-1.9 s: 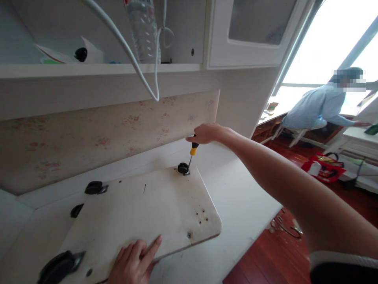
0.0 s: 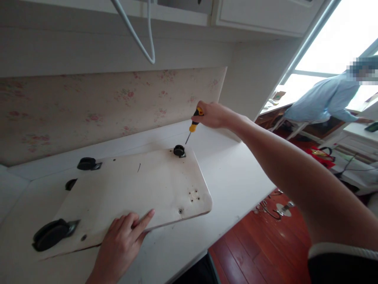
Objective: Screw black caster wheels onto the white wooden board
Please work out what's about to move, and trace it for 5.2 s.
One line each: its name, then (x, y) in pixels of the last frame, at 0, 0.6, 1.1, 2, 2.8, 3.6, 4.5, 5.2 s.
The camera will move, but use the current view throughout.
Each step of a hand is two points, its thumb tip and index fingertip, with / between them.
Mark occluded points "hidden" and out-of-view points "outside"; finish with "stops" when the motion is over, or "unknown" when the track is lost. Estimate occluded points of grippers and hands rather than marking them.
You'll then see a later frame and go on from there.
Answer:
yellow and black screwdriver: (193, 126) (196, 140) (194, 141) (194, 144) (181, 143) (194, 137) (198, 137) (197, 133)
right hand: (192, 120)/(198, 114) (199, 133)/(203, 130) (197, 135)/(201, 132) (198, 141)/(202, 137) (170, 133)/(189, 129) (197, 126)/(201, 126) (202, 128)/(205, 128) (200, 121)/(204, 123)

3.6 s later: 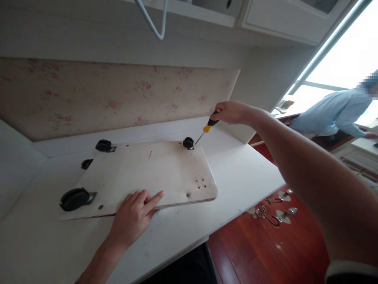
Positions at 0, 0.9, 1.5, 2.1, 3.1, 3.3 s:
right hand: (211, 118)/(215, 118) (215, 120)/(217, 122) (213, 115)/(216, 118) (210, 121)/(211, 120) (202, 121)/(202, 115) (199, 115)/(204, 114)

